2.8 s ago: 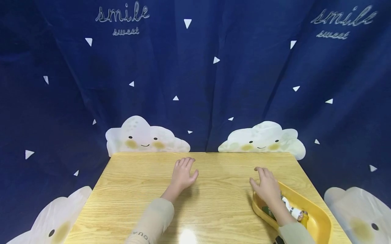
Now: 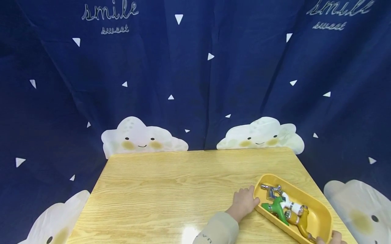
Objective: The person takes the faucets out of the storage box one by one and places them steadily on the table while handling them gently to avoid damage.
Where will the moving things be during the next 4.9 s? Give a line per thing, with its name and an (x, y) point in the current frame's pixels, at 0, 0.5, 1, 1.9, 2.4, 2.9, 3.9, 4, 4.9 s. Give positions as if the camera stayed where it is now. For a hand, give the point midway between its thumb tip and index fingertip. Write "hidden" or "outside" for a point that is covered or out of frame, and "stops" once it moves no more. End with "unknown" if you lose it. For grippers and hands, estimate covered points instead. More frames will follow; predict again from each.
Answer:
yellow plastic storage box: (293, 209) (292, 208) (288, 203) (276, 192) (269, 188) (264, 186) (254, 184) stops
green faucet: (276, 208) (276, 207) (274, 205) (266, 198) (262, 196) (258, 194) (248, 192) stops
chrome faucet: (271, 190) (270, 190) (265, 187) (252, 182) (247, 181) (243, 181) (233, 179) stops
white faucet: (290, 205) (289, 204) (284, 197) (271, 186) (264, 182) (259, 180) (250, 179) stops
left hand: (258, 194) (257, 193) (255, 194) (249, 195) (245, 195) (241, 194) (231, 193) (231, 193) (229, 186)

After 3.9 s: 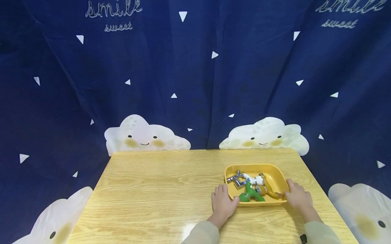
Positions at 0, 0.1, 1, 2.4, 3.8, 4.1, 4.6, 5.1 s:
green faucet: (250, 193) (250, 193) (249, 192) (251, 196) (250, 190) (245, 184) (233, 174) (217, 167)
left hand: (234, 194) (233, 193) (231, 186) (250, 191) (247, 192) (245, 187) (234, 177) (220, 170)

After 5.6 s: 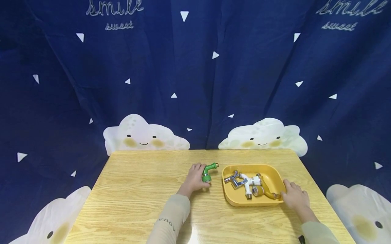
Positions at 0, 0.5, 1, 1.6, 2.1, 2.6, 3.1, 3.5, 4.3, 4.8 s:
left hand: (210, 174) (209, 179) (209, 180) (209, 180) (208, 180) (210, 178) (223, 171) (234, 172) (243, 176) (243, 178)

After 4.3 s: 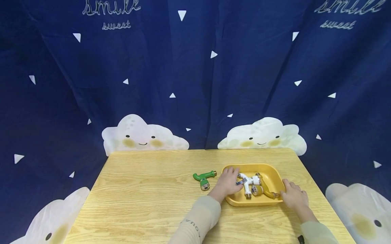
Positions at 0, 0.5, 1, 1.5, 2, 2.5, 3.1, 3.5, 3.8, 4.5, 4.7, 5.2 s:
chrome faucet: (238, 180) (239, 179) (238, 178) (239, 178) (240, 181) (241, 183) (243, 184) (244, 183) (243, 180) (235, 175) (230, 173) (210, 171)
left hand: (242, 176) (243, 177) (243, 180) (241, 186) (241, 188) (242, 190) (246, 191) (247, 189) (246, 187) (239, 180) (233, 178) (213, 175)

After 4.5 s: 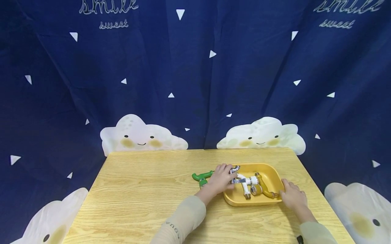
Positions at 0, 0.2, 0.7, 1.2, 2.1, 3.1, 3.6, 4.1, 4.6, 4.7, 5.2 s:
chrome faucet: (235, 175) (229, 173) (208, 170) (189, 173) (178, 176) stops
left hand: (238, 180) (232, 178) (212, 175) (194, 175) (182, 179) (182, 179) (182, 178) (183, 177) (199, 169) (205, 169) (230, 171)

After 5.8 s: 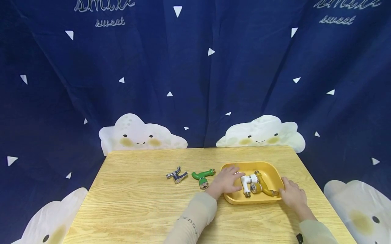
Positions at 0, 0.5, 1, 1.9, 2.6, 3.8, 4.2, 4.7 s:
left hand: (245, 180) (248, 185) (248, 188) (249, 190) (248, 191) (244, 187) (245, 183) (240, 181)

